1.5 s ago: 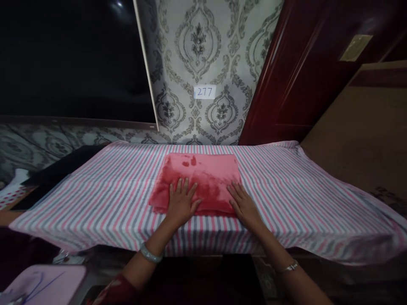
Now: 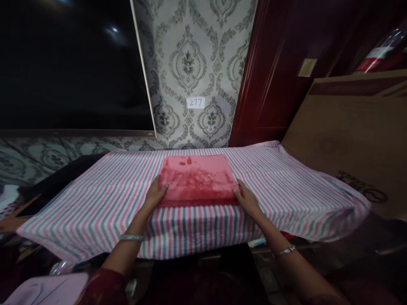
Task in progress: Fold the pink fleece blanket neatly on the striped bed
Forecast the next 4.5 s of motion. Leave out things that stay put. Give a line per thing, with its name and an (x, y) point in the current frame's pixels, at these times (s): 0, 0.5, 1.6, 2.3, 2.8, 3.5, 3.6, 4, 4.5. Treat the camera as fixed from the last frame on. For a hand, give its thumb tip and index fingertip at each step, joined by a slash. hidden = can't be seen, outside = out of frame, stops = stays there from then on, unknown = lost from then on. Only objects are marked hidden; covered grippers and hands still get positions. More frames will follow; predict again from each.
left hand: (167, 184)/(160, 174) (160, 204)/(167, 192) (172, 151)/(172, 149) (206, 196)/(208, 181) (206, 196)/(208, 180) (185, 200)/(187, 187) (184, 200)/(187, 186) (184, 200)/(187, 186) (186, 181)/(186, 171)
right hand: (234, 189)/(234, 180) (237, 201)/(228, 188) (226, 147)/(225, 148) (202, 166)/(198, 160) (205, 162)/(202, 158) (172, 171)/(167, 167) (173, 167)/(169, 164) (173, 164)/(171, 159) (199, 180)/(198, 169)

